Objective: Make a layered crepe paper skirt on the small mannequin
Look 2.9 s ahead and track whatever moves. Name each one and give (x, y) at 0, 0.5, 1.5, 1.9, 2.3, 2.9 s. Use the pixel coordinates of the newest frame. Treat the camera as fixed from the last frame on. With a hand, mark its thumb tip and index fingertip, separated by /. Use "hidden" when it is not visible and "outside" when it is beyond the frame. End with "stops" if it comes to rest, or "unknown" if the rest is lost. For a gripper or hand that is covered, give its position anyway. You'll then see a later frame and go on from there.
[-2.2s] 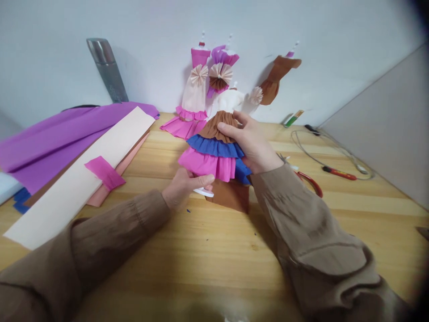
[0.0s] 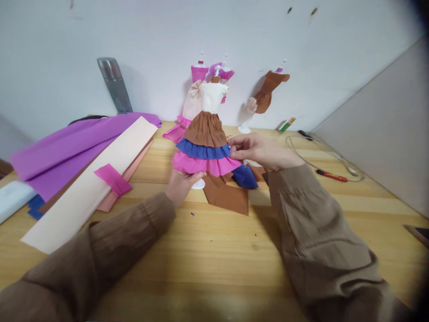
small mannequin with brown, blue and pink layered skirt: (206, 135) (222, 145) (242, 159) (237, 160) (239, 160) (233, 164)
left hand: (209, 172)/(204, 168) (205, 178)/(203, 170) (229, 174)/(227, 159) (220, 171)/(222, 161) (203, 162)/(207, 171) (209, 164)/(209, 172)
right hand: (227, 158)/(223, 153) (248, 129)/(229, 121) (289, 140)/(269, 111) (281, 141)/(253, 109) (285, 144)/(256, 113) (270, 149)/(243, 117)

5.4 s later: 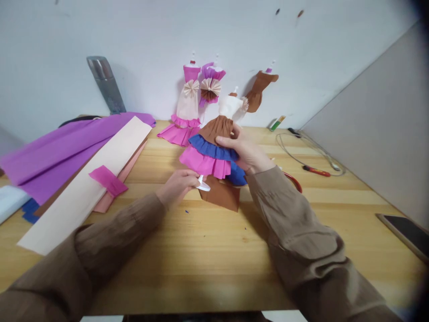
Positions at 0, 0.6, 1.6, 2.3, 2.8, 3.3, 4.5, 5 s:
small mannequin with brown, blue and pink layered skirt: (217, 137) (194, 127) (206, 136) (198, 164) (195, 178) (193, 190) stops
left hand: (202, 184)/(200, 183) (204, 171)/(204, 169) (208, 178)/(203, 171) (218, 198)/(215, 203) (219, 207)/(216, 222) (190, 181)/(168, 197) (179, 179)/(183, 181) (181, 179)/(184, 179)
right hand: (213, 138)/(217, 122) (203, 143)/(216, 117) (210, 144)/(205, 144) (200, 151)/(200, 147) (198, 168)/(197, 170) (195, 173)/(194, 175) (184, 200)/(184, 184) (183, 200)/(185, 185)

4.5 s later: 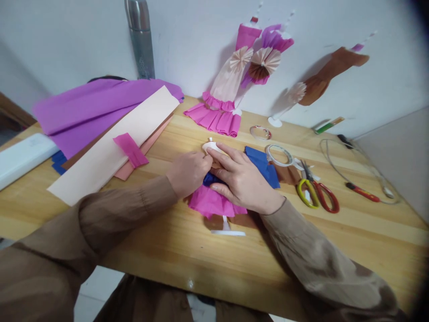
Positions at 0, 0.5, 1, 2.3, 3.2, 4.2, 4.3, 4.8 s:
small mannequin with brown, blue and pink layered skirt: (214, 181) (215, 180) (216, 180) (217, 179) (223, 188) (226, 187) stops
left hand: (204, 163)/(206, 166) (206, 163)/(207, 164) (207, 164)/(210, 165) (204, 165)/(204, 167) (210, 179)/(208, 180) (211, 185)/(211, 189) (213, 185)/(211, 190) (223, 183)/(220, 176)
right hand: (208, 187)/(207, 169) (207, 187)/(208, 170) (207, 184)/(208, 171) (207, 181)/(207, 166) (220, 185)/(217, 185) (240, 192)/(235, 198) (243, 194)/(236, 198) (247, 181)/(235, 183)

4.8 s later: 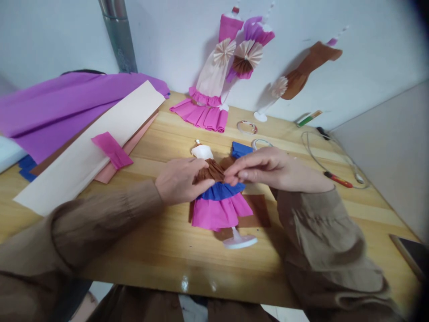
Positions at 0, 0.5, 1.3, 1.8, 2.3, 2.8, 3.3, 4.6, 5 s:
small mannequin with brown, blue and pink layered skirt: (216, 184) (218, 183) (206, 172) (198, 154) (198, 133) (207, 133) (212, 132) (202, 129) (208, 132)
left hand: (210, 180)/(208, 173) (218, 181)/(202, 182) unknown
right hand: (233, 177)/(221, 180) (219, 159)/(213, 158) (212, 166)/(208, 133) (216, 171)/(201, 141) (264, 148)/(258, 140) (231, 179)/(239, 167) (251, 173)/(250, 174) (252, 160)/(246, 150) (239, 154)/(239, 163)

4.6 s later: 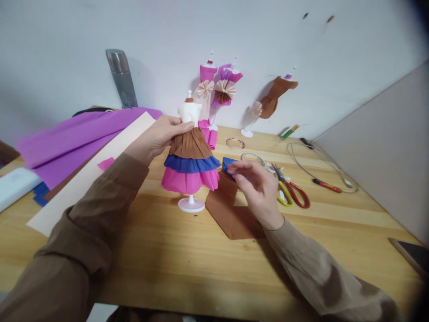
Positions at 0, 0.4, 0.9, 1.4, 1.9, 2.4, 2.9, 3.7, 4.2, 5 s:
small mannequin with brown, blue and pink layered skirt: (190, 151) (195, 153) (196, 153) (197, 142) (201, 143) (194, 140) (199, 139) (221, 164) (271, 137) (264, 138)
left hand: (195, 124)/(191, 133) (203, 127)/(196, 138) (204, 126)/(200, 134) (199, 109)/(195, 119) (201, 114)/(199, 123) (193, 113)/(191, 124) (198, 111)/(195, 122) (238, 152)/(226, 154) (219, 158)/(216, 161) (227, 168)/(218, 163)
right hand: (234, 174)/(228, 166) (222, 170)/(225, 177) (217, 177)/(223, 177) (210, 181)/(210, 185) (214, 175)/(214, 178) (211, 181)/(216, 190) (222, 178)/(231, 192) (233, 131)/(225, 132) (321, 98)/(308, 98) (310, 107)/(302, 106)

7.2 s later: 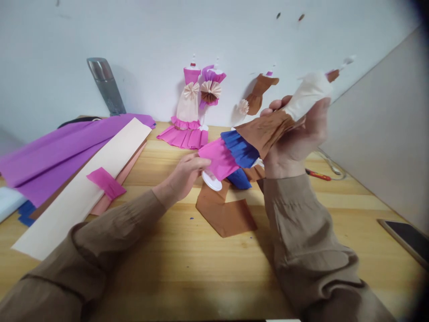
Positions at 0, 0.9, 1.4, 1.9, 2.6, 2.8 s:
small mannequin with brown, blue and pink layered skirt: (260, 136) (286, 160) (266, 158) (231, 140) (224, 135) (212, 132)
left hand: (214, 161)/(215, 164) (224, 173)/(211, 191) (237, 210)/(236, 210) (220, 185)/(216, 189) (215, 177)/(208, 183) (207, 170)/(202, 176)
right hand: (323, 88)/(287, 101) (330, 119)/(309, 79) (308, 118)/(262, 104) (268, 105)/(227, 125) (242, 135)/(230, 134) (261, 162)/(260, 164)

